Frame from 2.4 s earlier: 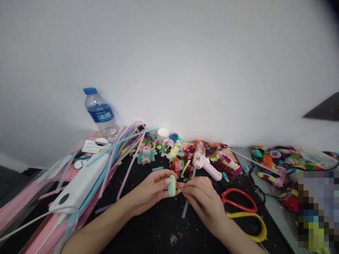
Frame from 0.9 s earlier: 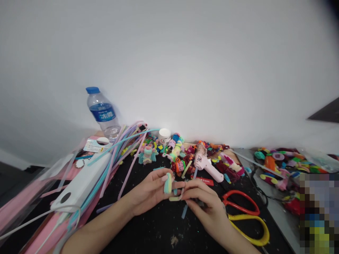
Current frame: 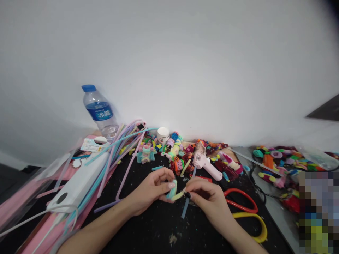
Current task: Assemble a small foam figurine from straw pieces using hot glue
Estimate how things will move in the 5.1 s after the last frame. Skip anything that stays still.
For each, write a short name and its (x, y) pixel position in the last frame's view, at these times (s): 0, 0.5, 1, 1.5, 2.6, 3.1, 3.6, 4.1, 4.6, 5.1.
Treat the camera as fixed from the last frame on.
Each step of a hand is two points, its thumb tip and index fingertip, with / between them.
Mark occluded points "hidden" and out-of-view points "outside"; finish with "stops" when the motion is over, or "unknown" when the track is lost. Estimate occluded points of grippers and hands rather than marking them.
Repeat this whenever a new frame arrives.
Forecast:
teal and yellow pipe-cleaner figurine piece: (173, 189) (173, 192) (174, 197) (176, 195) (180, 195) (180, 196) (179, 197) (179, 198) stops
left hand: (177, 185)/(175, 180) (178, 188)/(175, 184) (180, 190)/(176, 186) (179, 188)/(176, 185) (180, 193)/(176, 186) (180, 193)/(176, 189) (180, 194)/(174, 191) (181, 193)/(174, 191) (182, 194)/(174, 191) (181, 195)/(178, 186)
right hand: (188, 193)/(185, 193) (186, 194)/(183, 193) (185, 195)/(184, 194) (187, 189)/(190, 193) (185, 193)/(185, 204) (184, 197)/(184, 207) (185, 199)/(186, 208) (184, 199)/(189, 210) (184, 200)/(187, 211) (182, 201)/(181, 194)

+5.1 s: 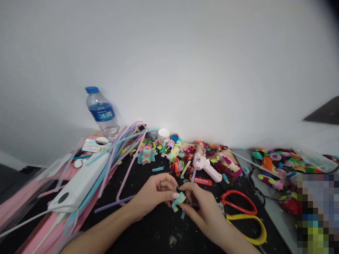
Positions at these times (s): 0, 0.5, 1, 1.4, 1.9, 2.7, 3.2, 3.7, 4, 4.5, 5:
teal and yellow pipe-cleaner figurine piece: (179, 201) (183, 194) (182, 190) (183, 193) (181, 195) (187, 182) stops
left hand: (181, 196)/(178, 187) (182, 195)/(179, 191) (179, 195)/(180, 192) (178, 195)/(177, 201) (179, 196)/(179, 201) (152, 162)/(151, 176) (161, 166)/(159, 172) (159, 164)/(162, 171) (163, 169)/(161, 174) (159, 165)/(163, 169) (162, 169)/(159, 180)
right hand: (182, 203)/(181, 195) (187, 195)/(189, 205) (188, 192)/(191, 199) (186, 196)/(183, 194) (187, 195)/(185, 199) (196, 183)/(192, 183) stops

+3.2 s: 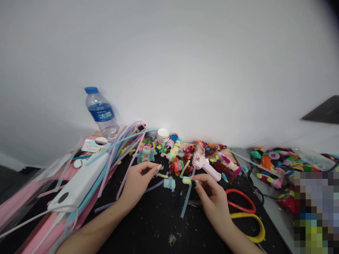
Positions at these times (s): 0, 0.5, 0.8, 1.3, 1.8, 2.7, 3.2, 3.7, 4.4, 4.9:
teal and yellow pipe-cleaner figurine piece: (187, 181) (187, 181) (187, 181) (187, 182) (187, 182) (176, 185) (167, 173) (166, 174) (167, 175) (168, 178)
pink hot glue gun: (203, 162) (203, 162) (203, 162) (203, 162) (203, 162) (203, 162) (203, 162) (211, 170) (203, 181) (201, 181)
left hand: (160, 165)/(159, 171) (158, 164)/(161, 170) (162, 168)/(161, 174) (158, 164)/(162, 168) (161, 168)/(159, 179) (175, 188)/(174, 181) (169, 176)/(170, 171) (169, 174)/(165, 170) (166, 171)/(167, 163) (168, 173)/(169, 168)
right hand: (195, 182)/(191, 181) (195, 182)/(191, 181) (195, 182)/(191, 182) (195, 183)/(191, 182) (195, 184)/(191, 182) (189, 192)/(184, 186) (207, 172)/(207, 159) (204, 174)/(201, 168) (195, 187)/(201, 190) (194, 187)/(199, 191)

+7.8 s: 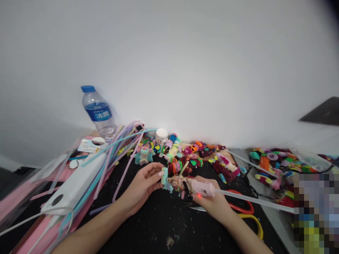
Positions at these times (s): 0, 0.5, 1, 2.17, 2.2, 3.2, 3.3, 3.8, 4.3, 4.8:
teal and yellow pipe-cleaner figurine piece: (165, 176) (164, 175) (166, 180) (158, 167) (158, 167) (152, 163) (153, 162) (160, 168) (163, 171) (164, 172)
pink hot glue gun: (197, 187) (196, 187) (201, 184) (204, 162) stops
short yellow pipe-cleaner strip: hidden hidden hidden (162, 177) (162, 177) (159, 175) (160, 169) (177, 176) (173, 178) hidden
left hand: (165, 172)/(164, 167) (164, 171)/(163, 167) (166, 175)/(166, 171) (157, 164)/(155, 159) (157, 164)/(155, 159) (152, 160)/(149, 156) (152, 160)/(149, 156) (159, 166)/(158, 161) (160, 169)/(160, 162) (160, 169)/(161, 163)
right hand: (191, 194)/(199, 196) (191, 195)/(199, 197) (193, 190)/(199, 194) (206, 171)/(207, 159) (206, 171)/(206, 160) (161, 171)/(162, 174) (164, 168)/(164, 171) (180, 179)/(176, 178) (182, 184)/(172, 177) (177, 188)/(169, 183)

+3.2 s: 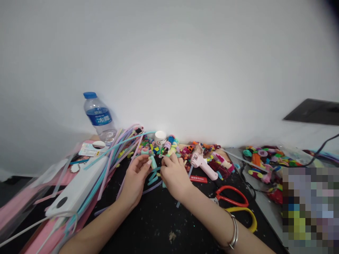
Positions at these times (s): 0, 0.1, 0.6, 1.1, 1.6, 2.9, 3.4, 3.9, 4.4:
teal and yellow pipe-cleaner figurine piece: (153, 163) (154, 162) (161, 168) (164, 170) (164, 171) (164, 173) (157, 163) (166, 173) (170, 172)
short yellow pipe-cleaner strip: (159, 175) (160, 169) (177, 174) (173, 176) hidden (175, 188) (182, 172) (179, 174) (179, 170)
left hand: (152, 161)/(150, 156) (152, 161)/(150, 156) (160, 166)/(158, 162) (161, 168)/(160, 162) (161, 168)/(161, 163) (162, 170)/(161, 164) (153, 161)/(152, 158) (164, 171)/(164, 168) (166, 173)/(164, 168)
right hand: (161, 170)/(163, 174) (164, 168)/(165, 171) (180, 177)/(176, 176) (182, 182)/(172, 175) (177, 185)/(169, 181) (177, 188)/(170, 185) (188, 178)/(182, 174) (185, 179)/(180, 178) (188, 177)/(180, 171)

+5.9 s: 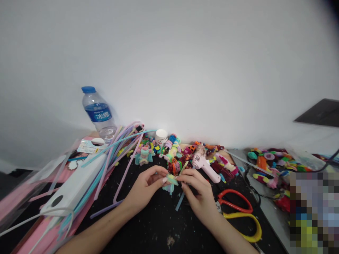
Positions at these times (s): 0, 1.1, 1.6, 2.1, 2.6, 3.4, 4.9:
left hand: (169, 178)/(169, 175) (169, 181)/(169, 174) (168, 185)/(168, 179) (168, 183)/(166, 181) (167, 183)/(165, 187) (166, 180)/(168, 181) (168, 182)/(168, 176)

